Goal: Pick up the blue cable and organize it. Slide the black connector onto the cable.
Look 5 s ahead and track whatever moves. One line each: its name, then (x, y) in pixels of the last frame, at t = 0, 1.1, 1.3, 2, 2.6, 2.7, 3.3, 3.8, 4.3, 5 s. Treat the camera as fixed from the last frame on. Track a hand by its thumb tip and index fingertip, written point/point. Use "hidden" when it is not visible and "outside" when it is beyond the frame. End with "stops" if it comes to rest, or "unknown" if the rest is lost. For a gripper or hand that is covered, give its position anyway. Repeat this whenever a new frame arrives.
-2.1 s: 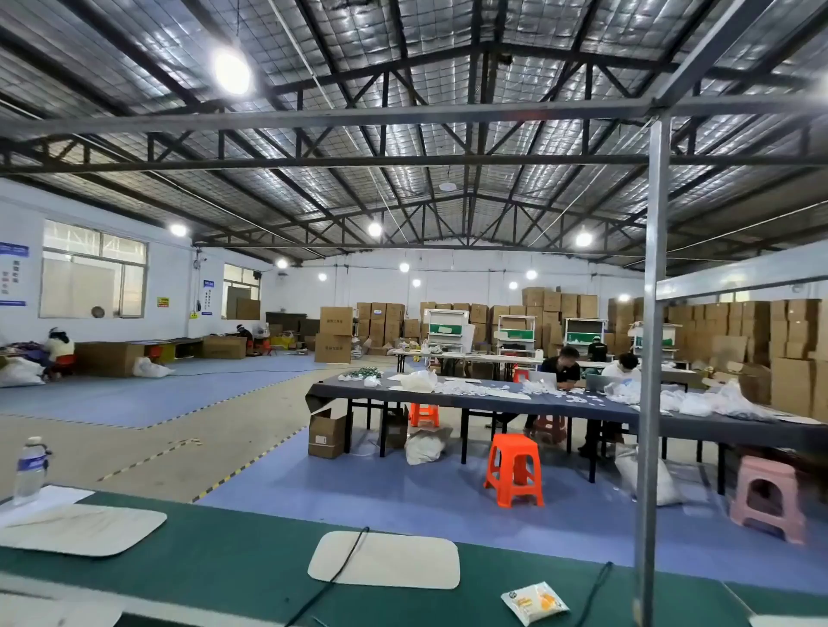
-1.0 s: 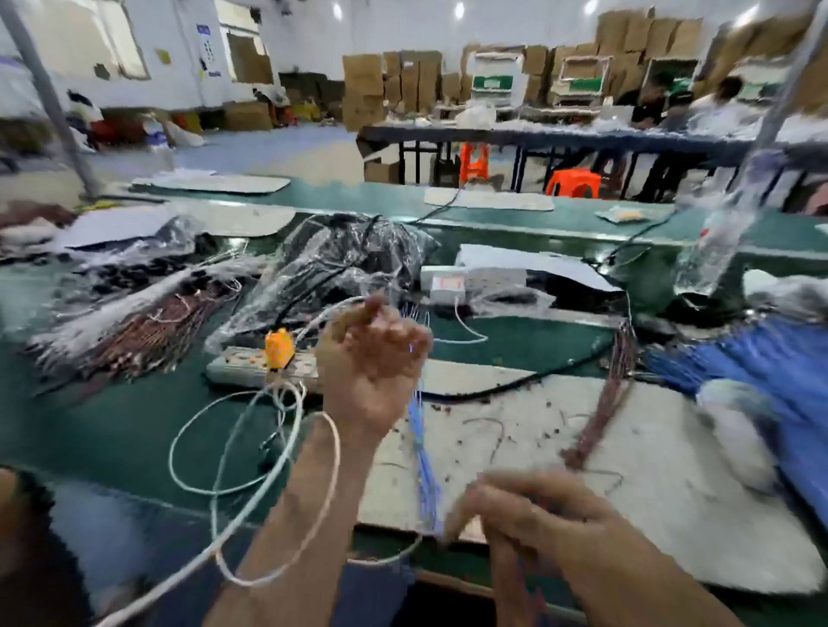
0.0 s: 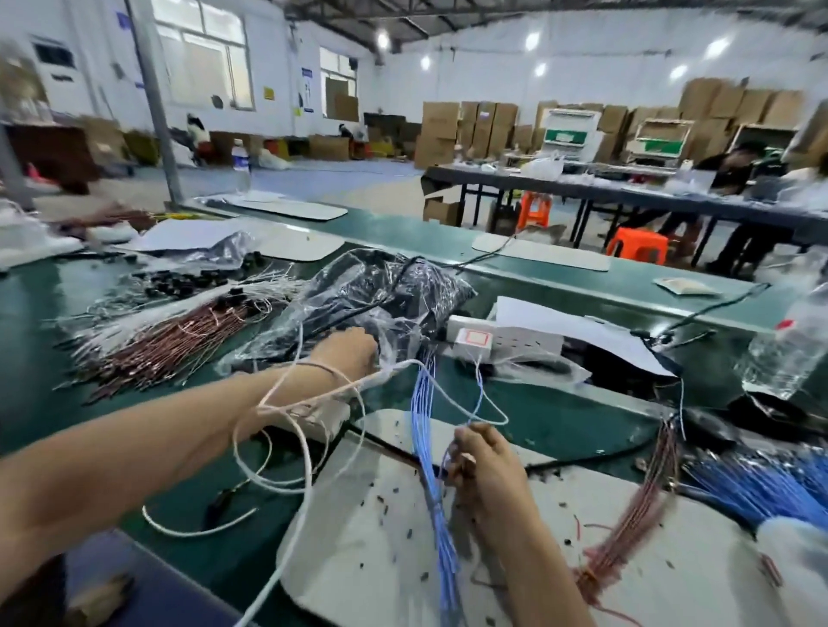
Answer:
thin blue wire: (453, 452) (546, 412) (499, 431) (663, 420) (723, 479) (713, 485) (682, 517) (724, 519) (568, 377) (493, 402)
small black connector: hidden hidden hidden (567, 429) (557, 423) (558, 424) (566, 435) (583, 446) stops
left hand: (366, 358)/(367, 362) (443, 424)/(436, 442) (491, 498)/(478, 510) (580, 446)/(585, 430) (558, 433)/(572, 409) (561, 434)/(576, 410) (572, 443)/(586, 423) (577, 457)/(575, 448) (439, 373)/(448, 358) (577, 451)/(586, 448)
right hand: (453, 435)/(457, 440) (503, 421)/(490, 419) (485, 476)/(489, 498) (644, 417)/(631, 405) (645, 428)/(668, 386) (642, 427)/(661, 384) (612, 436)/(616, 399) (596, 437)/(582, 426) (733, 436)/(737, 442) (573, 441)/(590, 434)

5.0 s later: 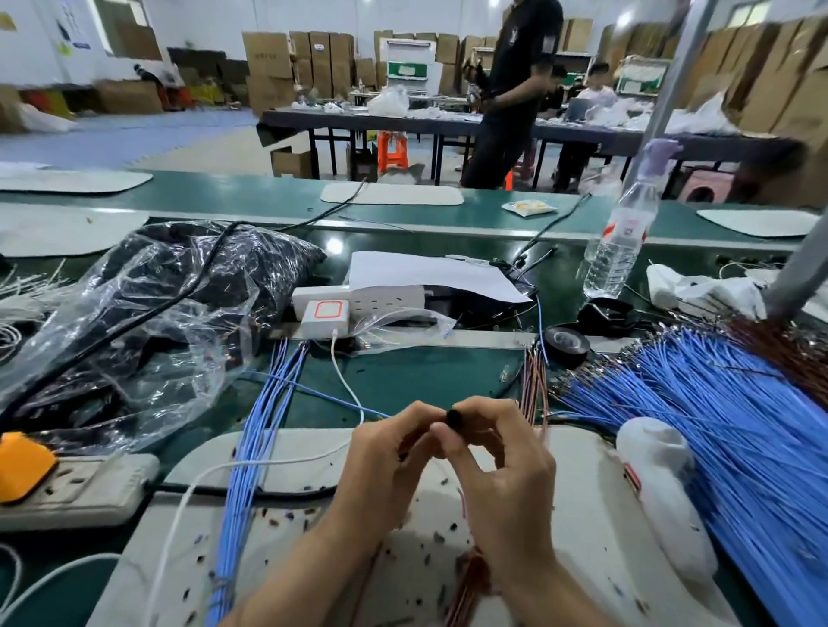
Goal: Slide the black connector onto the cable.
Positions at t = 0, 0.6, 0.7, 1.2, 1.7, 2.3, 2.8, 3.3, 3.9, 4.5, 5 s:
left hand: (447, 426)/(455, 419) (443, 418)/(451, 408) (440, 417)/(451, 408) (440, 418)/(451, 408) (439, 419)/(450, 411) (441, 418)/(449, 409) (443, 419)/(450, 408) (441, 423)/(450, 423) (443, 425)/(445, 402) (447, 428)/(452, 406) (448, 428)/(454, 407)
right hand: (438, 421)/(454, 409) (443, 417)/(451, 398) (442, 416)/(450, 398) (447, 418)/(453, 387) (441, 418)/(449, 396) (441, 420)/(458, 405) (439, 423)/(457, 413) (444, 423)/(458, 409) (555, 423)/(543, 416) (686, 401)/(664, 393) (651, 274)/(652, 269)

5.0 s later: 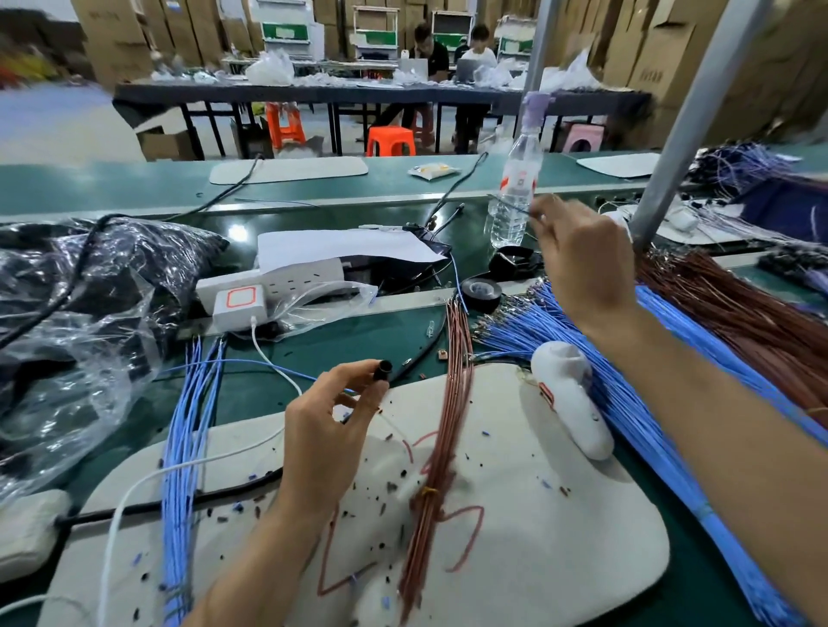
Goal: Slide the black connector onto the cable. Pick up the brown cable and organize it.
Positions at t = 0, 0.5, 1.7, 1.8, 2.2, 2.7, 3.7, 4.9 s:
thin blue wire: (269, 366) (273, 366) (258, 366) (256, 362) (257, 368) (268, 380) (287, 385) (271, 369)
small black connector: (383, 370) (392, 377) (366, 370) (361, 367) (360, 365) (394, 392) (432, 435) (384, 379)
thin blue wire: (530, 213) (393, 298) (485, 289) (549, 244) hidden hidden hidden hidden
thin brown wire: hidden hidden hidden hidden hidden (459, 383) (550, 290) (496, 296)
left hand: (384, 385)/(385, 363) (385, 389)/(391, 368) (368, 378)/(369, 362) (363, 374)/(366, 361) (364, 373)/(365, 359) (393, 403)/(400, 388) (439, 439)/(441, 431) (382, 386)/(389, 371)
right hand: (539, 213)/(539, 209) (407, 275)/(395, 277) (478, 284)/(458, 280) (530, 249)/(514, 243) (601, 280)/(617, 273) (459, 387)/(464, 390) (544, 282)/(528, 279) (447, 306)/(433, 319)

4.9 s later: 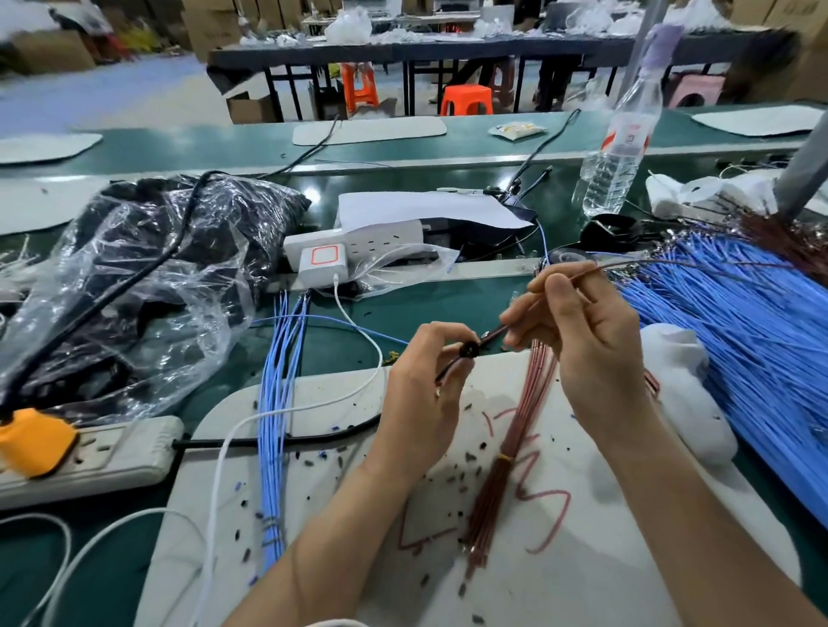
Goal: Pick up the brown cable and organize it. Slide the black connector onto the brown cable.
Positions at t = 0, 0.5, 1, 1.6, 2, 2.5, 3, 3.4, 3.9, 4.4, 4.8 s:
thin blue wire: (356, 328) (357, 328) (352, 333) (352, 337) (352, 336) (352, 336) (351, 342) (350, 343) (331, 340) (337, 335) (341, 330)
small black connector: (468, 349) (468, 351) (474, 351) (474, 362) (474, 363) (473, 361) (475, 358) (467, 346) (399, 325) (402, 322) (429, 325)
thin brown wire: (615, 265) (619, 266) (611, 275) (656, 303) (577, 312) (542, 288) (509, 307) (503, 304) (457, 413) (509, 362) (455, 373)
left hand: (464, 356)/(475, 340) (466, 358)/(476, 343) (470, 357)/(482, 340) (476, 371)/(482, 357) (473, 373)/(485, 357) (472, 371)/(484, 355) (478, 366)/(487, 352) (472, 356)/(477, 339) (397, 325)/(400, 313) (409, 323)/(410, 298) (427, 331)/(438, 306)
right hand: (551, 274)/(534, 288) (558, 271)/(538, 287) (535, 285)/(521, 306) (669, 273)/(633, 281) (583, 266)/(552, 274) (530, 288)/(486, 320) (504, 314)/(504, 321) (477, 335)/(491, 336) (479, 462)/(460, 440) (489, 467)/(415, 391) (458, 369)/(447, 370)

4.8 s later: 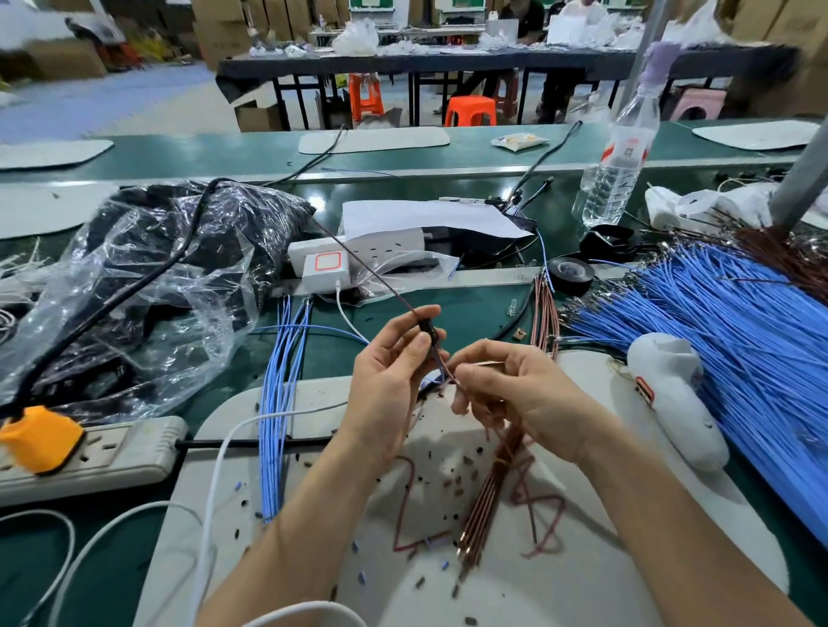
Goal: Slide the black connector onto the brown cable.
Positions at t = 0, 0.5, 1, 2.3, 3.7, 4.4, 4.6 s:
thin blue wire: (343, 334) (372, 341) (353, 331) (365, 328) (370, 330) (366, 340) (363, 339)
small black connector: (428, 330) (332, 310) (449, 332) (476, 359) (477, 361) (490, 368) (486, 362)
thin brown wire: (453, 378) (437, 434) (455, 464) (457, 483) (367, 428) stops
left hand: (426, 336)/(438, 312) (334, 316)/(333, 291) (448, 344)/(448, 303) (485, 368)/(478, 348) (489, 374)/(488, 345) (489, 377)/(498, 343) (483, 371)/(488, 344)
right hand: (456, 373)/(445, 374) (468, 478)/(450, 475) (446, 391)/(457, 398) (460, 374)/(471, 363) (469, 374)/(478, 371) (473, 378)/(469, 370) (467, 372)/(468, 369)

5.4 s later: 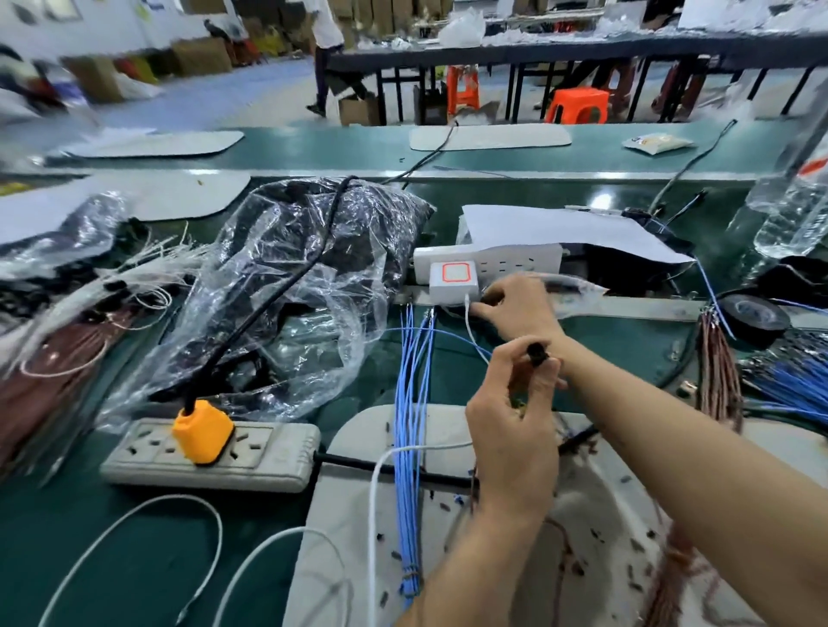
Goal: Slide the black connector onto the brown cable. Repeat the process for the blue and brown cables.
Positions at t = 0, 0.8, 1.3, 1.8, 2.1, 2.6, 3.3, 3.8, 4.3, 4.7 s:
thin blue wire: (459, 339) (474, 343) (478, 345) (491, 343) (501, 352) (515, 360) (523, 366) (512, 358) (509, 363) (510, 370)
small black connector: (537, 352) (554, 359) (561, 367) (568, 371) (590, 386) (630, 415) (638, 436) (648, 441) (638, 439) (648, 442)
thin brown wire: (474, 485) (476, 474) (474, 480) (470, 476) (477, 475) (488, 467) (483, 463) (468, 465) (464, 471) (469, 464)
tiny clear insert: hidden hidden hidden hidden (666, 337) (694, 425) (671, 439) stops
left hand: (551, 356)/(558, 341) (571, 362)/(578, 351) (578, 373)/(580, 356) (583, 382)/(589, 366) (607, 399)/(606, 374) (629, 428)/(644, 397) (641, 445)/(658, 407) (649, 448)/(665, 412) (644, 446)/(654, 412) (662, 446)/(660, 425)
right hand: (466, 300)/(481, 309) (517, 298)/(512, 297) (571, 298)/(558, 286) (552, 279)/(543, 274) (671, 341)/(665, 340) (692, 440)/(703, 418) (675, 446)/(674, 426) (667, 443)/(666, 429) (663, 445)/(668, 429) (668, 443)/(673, 432)

